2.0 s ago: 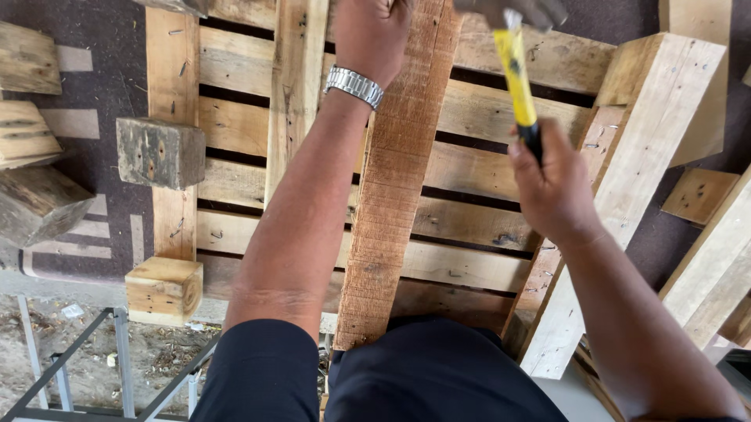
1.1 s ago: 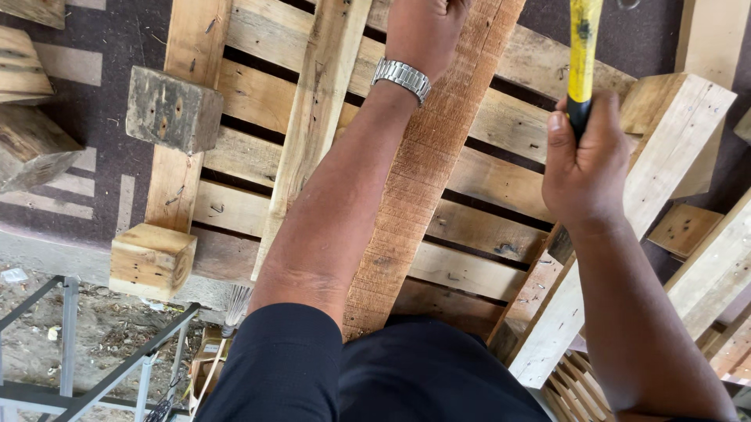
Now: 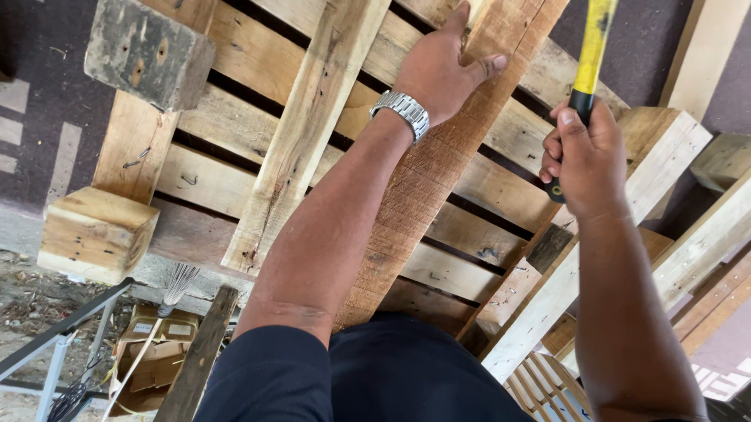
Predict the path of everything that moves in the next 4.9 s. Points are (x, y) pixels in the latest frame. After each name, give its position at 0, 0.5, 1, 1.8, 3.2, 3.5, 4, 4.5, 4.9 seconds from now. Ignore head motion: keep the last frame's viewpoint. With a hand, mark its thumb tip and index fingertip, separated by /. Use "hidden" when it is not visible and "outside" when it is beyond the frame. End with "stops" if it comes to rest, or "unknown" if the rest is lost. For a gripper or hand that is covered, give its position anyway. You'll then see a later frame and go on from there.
claw hammer with yellow and black handle: (586, 73) (578, 59) (577, 63) (574, 67) (612, 61) outside (586, 70) (684, 47) (599, 88)
left hand: (504, 67)/(456, 11) (511, 60)/(464, 3) (512, 59)/(467, 8) (506, 62)/outside (496, 64)/(465, 8) (498, 61)/(471, 9) (493, 63)/(469, 17) (503, 62)/outside (495, 58)/(474, 16)
right hand: (562, 114)/(559, 122) (555, 104)/(561, 115) (550, 109)/(562, 111) (548, 107)/(561, 113) (591, 126)/(594, 132) (735, 138)/(709, 143) (575, 111)/(580, 111) (635, 105)/(627, 100) (570, 123)/(586, 128)

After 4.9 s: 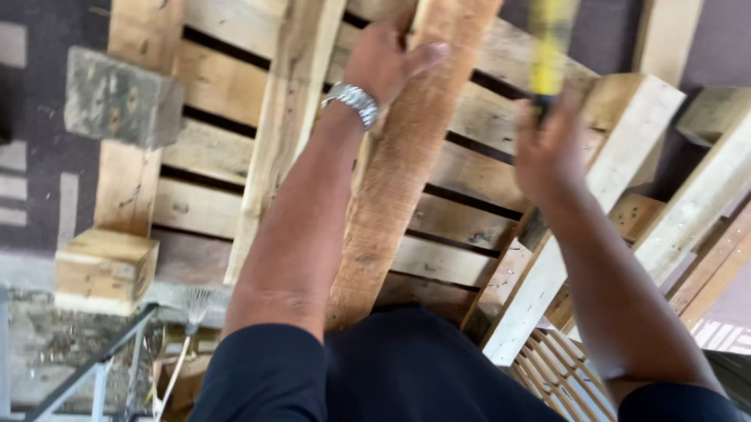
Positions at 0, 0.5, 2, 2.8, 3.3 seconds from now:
claw hammer with yellow and black handle: (546, 64) (500, 105) (485, 176) (488, 171) (508, 145)
left hand: (444, 48)/(423, 8) (435, 57)/(406, 5) (436, 18)/(430, 20) outside/(430, 21) (441, 2)/(424, 38)
right hand: (523, 100)/(540, 103) (484, 132)/(477, 151) (472, 200)/(471, 214) (473, 197)/(473, 210) (494, 176)/(491, 186)

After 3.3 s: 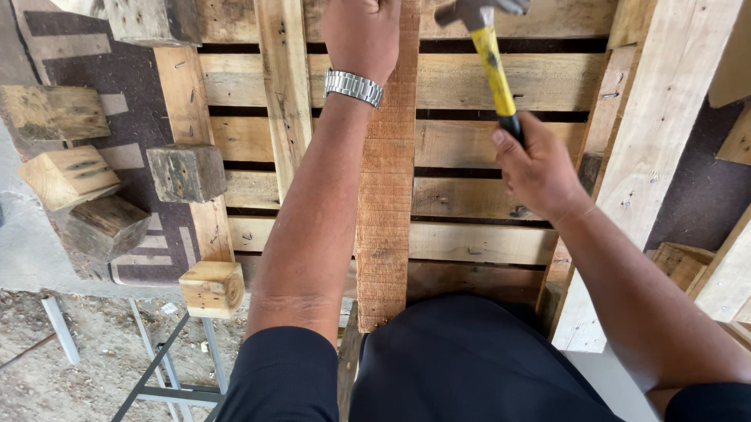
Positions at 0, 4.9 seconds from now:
claw hammer with yellow and black handle: (502, 96) outside
right hand: (494, 135)/(498, 147) (544, 50)/(541, 61)

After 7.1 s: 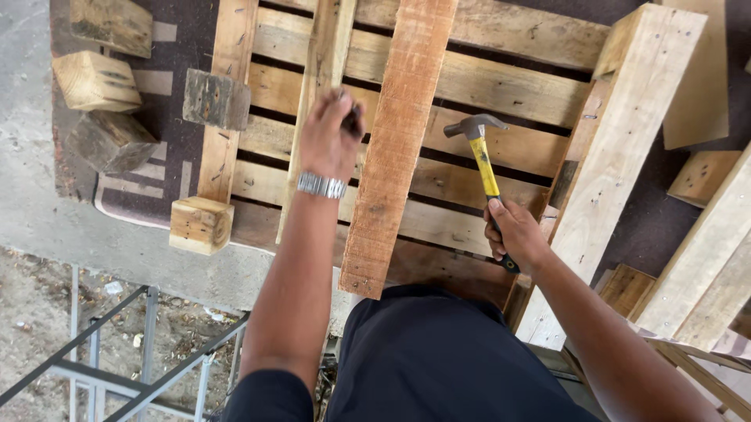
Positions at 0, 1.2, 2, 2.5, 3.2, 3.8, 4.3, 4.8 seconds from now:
claw hammer with yellow and black handle: (489, 184) (492, 156) (494, 158) (489, 158) (451, 270) (429, 345) (413, 331) (432, 318)
bunch of dark nails: (351, 118) (401, 14) (386, 30) (335, 161) (360, 265) hidden hidden hidden
left hand: (346, 100)/(341, 94) outside (391, 27)/(399, 23) (346, 162)/(345, 164) (368, 266)/(368, 261) (375, 264)/(377, 261) (358, 249)/(356, 224) (351, 259)/(353, 225)
right hand: (495, 200)/(491, 220) (497, 174)/(492, 195) (496, 174)/(492, 194) (493, 173)/(489, 192) (460, 292)/(456, 303) (426, 358)/(435, 359) (421, 354)/(434, 358) (442, 346)/(456, 350)

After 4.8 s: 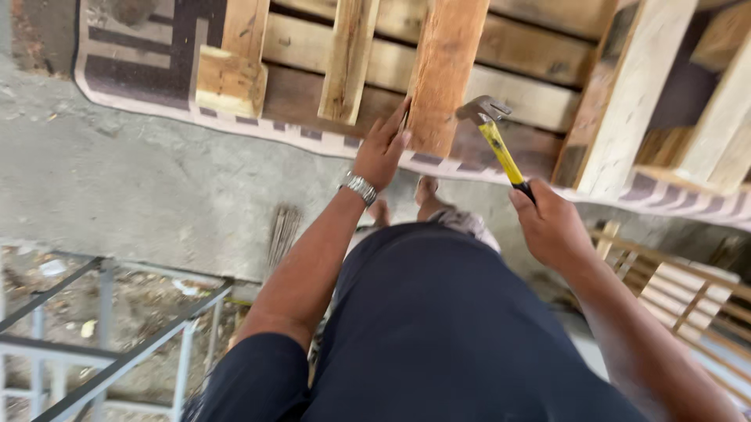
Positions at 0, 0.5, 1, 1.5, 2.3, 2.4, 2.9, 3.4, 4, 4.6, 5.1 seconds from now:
claw hammer with yellow and black handle: (510, 168) (533, 156) (596, 169) (488, 171) (425, 69) (403, 61) (313, 17) (266, 2) stops
pale narrow wooden plank: (354, 29) (354, 29) (354, 29) (354, 29) outside outside outside outside (184, 27) outside outside
left hand: (406, 132)/(406, 97) (388, 134)/(389, 108) (340, 206)/(345, 198) (367, 118)/(323, 90) (274, 88)/(269, 98) (248, 100)/(240, 104) (215, 99)/(200, 86) (153, 154)/(146, 132) (13, 115)/(24, 83) outside outside
right hand: (525, 191)/(532, 202) (544, 195)/(548, 196) (553, 202)/(547, 198) (488, 200)/(504, 206) (435, 125)/(439, 126) (417, 118)/(423, 116) (320, 97)/(344, 57) outside (309, 47)/(297, 1) (207, 68)/(226, 7) (197, 93)/(240, 38)

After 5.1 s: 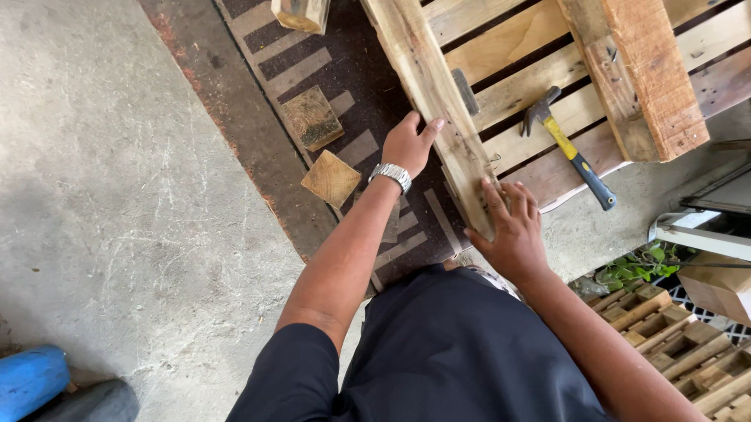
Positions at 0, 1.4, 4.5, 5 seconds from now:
pale narrow wooden plank: (432, 88) (447, 122) (423, 95) (430, 101)
left hand: (443, 120)/(423, 135) (441, 117)/(429, 123) outside (358, 80)/(360, 54)
right hand: (467, 235)/(485, 178) (485, 257)/(514, 210) (498, 252)/(523, 228) (549, 210)/(581, 177)

